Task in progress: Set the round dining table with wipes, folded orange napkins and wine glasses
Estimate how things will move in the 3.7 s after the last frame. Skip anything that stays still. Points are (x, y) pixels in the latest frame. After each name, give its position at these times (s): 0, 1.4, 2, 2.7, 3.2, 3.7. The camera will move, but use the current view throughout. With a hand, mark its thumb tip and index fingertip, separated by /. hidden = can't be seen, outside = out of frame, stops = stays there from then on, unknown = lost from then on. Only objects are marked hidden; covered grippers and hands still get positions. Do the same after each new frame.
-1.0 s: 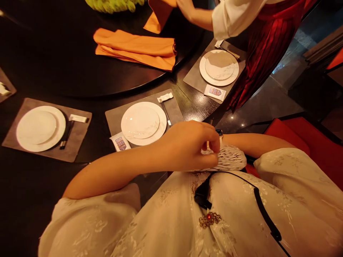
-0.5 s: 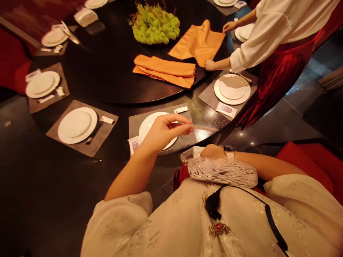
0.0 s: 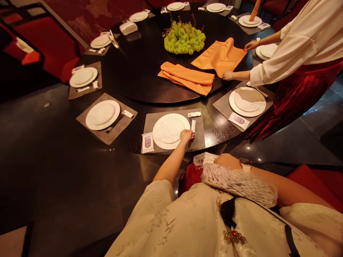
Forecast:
white wipe packet with purple label: hidden hidden hidden (66, 175) (34, 135) (79, 113)
clear bag of small white packets: (238, 185) (209, 208) (148, 192) (93, 178) (71, 158) (39, 164)
plastic-wrapped stack of wipe packets: (205, 158) (173, 186) hidden hidden (59, 153) (60, 141)
left hand: (194, 131)/(192, 132) (166, 242)/(174, 252) unknown
right hand: (216, 168)/(220, 168) (174, 204)/(182, 201) unknown

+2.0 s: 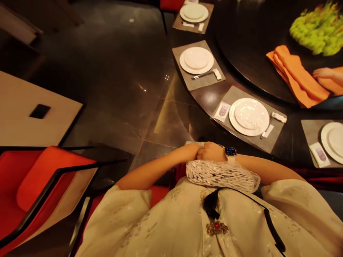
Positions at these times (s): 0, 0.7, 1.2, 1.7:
white wipe packet with purple label: hidden (171, 95) (157, 46) (180, 49)
clear bag of small white packets: (231, 157) (191, 113) (178, 85) (160, 73)
plastic-wrapped stack of wipe packets: hidden hidden (164, 73) (167, 64)

